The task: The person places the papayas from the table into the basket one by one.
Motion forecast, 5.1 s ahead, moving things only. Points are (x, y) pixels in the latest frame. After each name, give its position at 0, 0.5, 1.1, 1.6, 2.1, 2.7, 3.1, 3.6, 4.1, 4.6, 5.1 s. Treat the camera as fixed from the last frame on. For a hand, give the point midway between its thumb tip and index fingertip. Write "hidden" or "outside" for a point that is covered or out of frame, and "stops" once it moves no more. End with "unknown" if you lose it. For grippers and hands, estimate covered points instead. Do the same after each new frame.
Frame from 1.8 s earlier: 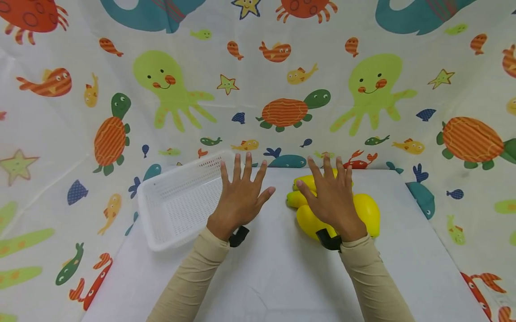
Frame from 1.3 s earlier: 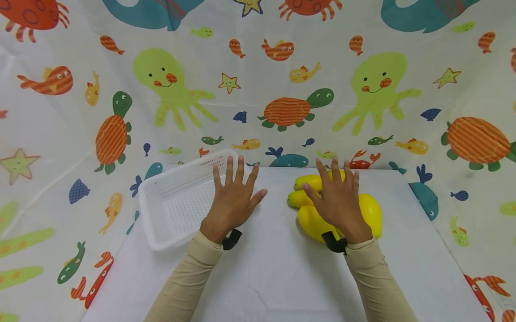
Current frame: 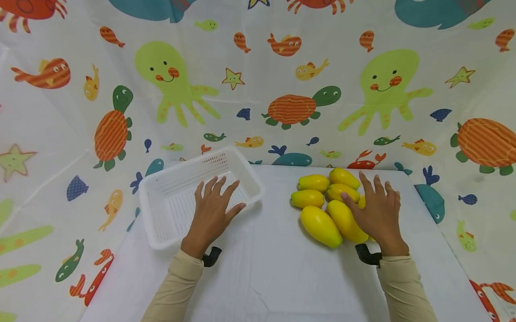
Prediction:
white plastic basket: (199, 196) (199, 196) (199, 196) (199, 196) (199, 196) (201, 197) (205, 199) (208, 202) (211, 205) (216, 208) (222, 213)
left hand: (237, 194) (234, 202) (233, 206) (233, 209) (232, 211) (232, 214) (234, 219) (236, 225) (238, 232) (242, 237) (247, 244)
right hand: (349, 184) (358, 187) (368, 196) (369, 203) (373, 205) stops

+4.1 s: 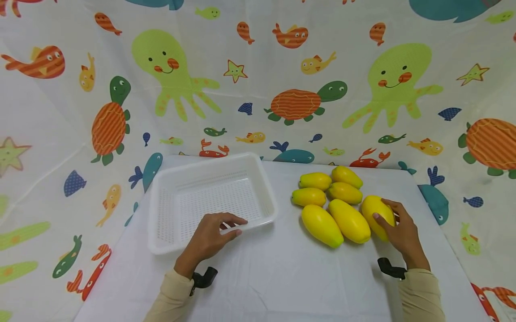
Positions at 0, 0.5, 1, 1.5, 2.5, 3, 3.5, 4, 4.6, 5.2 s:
white plastic basket: (211, 203) (216, 206) (222, 211) (227, 215) (237, 223) (241, 226) stops
left hand: (238, 230) (242, 235) (247, 243) (252, 250) (261, 267) (265, 270) (249, 251) (210, 229) (191, 218) (178, 217)

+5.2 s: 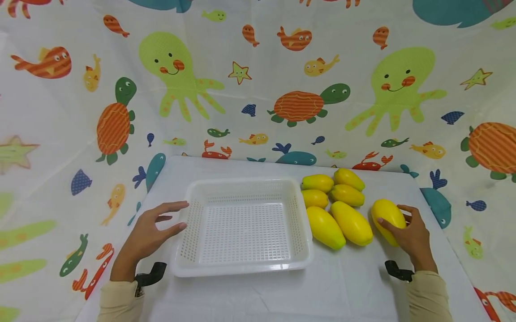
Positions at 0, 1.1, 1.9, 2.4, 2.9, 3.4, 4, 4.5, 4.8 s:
large yellow papaya: (389, 222) (382, 206) (350, 194) (330, 189) (310, 186) (290, 189) (269, 195) (252, 202) (243, 209)
right hand: (390, 212) (379, 196) (346, 188) (324, 185) (302, 184) (283, 188) (260, 194) (242, 203) (234, 209)

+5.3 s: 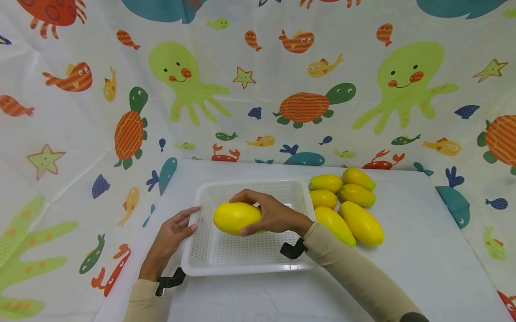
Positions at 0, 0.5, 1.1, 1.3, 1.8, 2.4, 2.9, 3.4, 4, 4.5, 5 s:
large yellow papaya: (239, 218) (233, 225) (230, 230) (230, 232) (227, 238) (226, 244) stops
right hand: (229, 218) (223, 225) (220, 232) (219, 234) (217, 239) (215, 245) (213, 247) (214, 236) (242, 188) (277, 162) (309, 153)

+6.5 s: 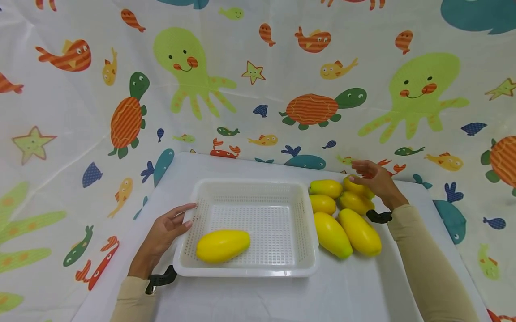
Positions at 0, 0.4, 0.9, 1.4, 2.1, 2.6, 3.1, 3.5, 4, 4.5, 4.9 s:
small yellow papaya: (358, 187) (358, 187) (361, 191) (363, 187) (359, 177) (347, 172) (335, 172) (324, 175) (309, 180) (291, 191) (279, 200)
right hand: (348, 170) (349, 175) (350, 183) (352, 179) (348, 169) (336, 166) (323, 168) (312, 172) (296, 179) (278, 191) (266, 202)

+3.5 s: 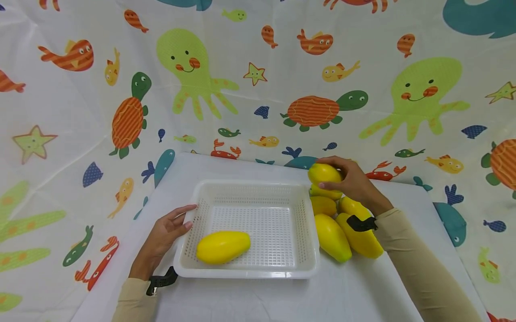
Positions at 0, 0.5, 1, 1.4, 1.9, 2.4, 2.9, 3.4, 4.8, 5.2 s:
small yellow papaya: (325, 176) (310, 182) (292, 192) (281, 202) (270, 209) (254, 211) (242, 212) (232, 212) (220, 219) (218, 221)
right hand: (314, 173) (297, 180) (280, 192) (267, 203) (257, 211) (239, 213) (227, 214) (217, 214) (205, 221) (203, 223)

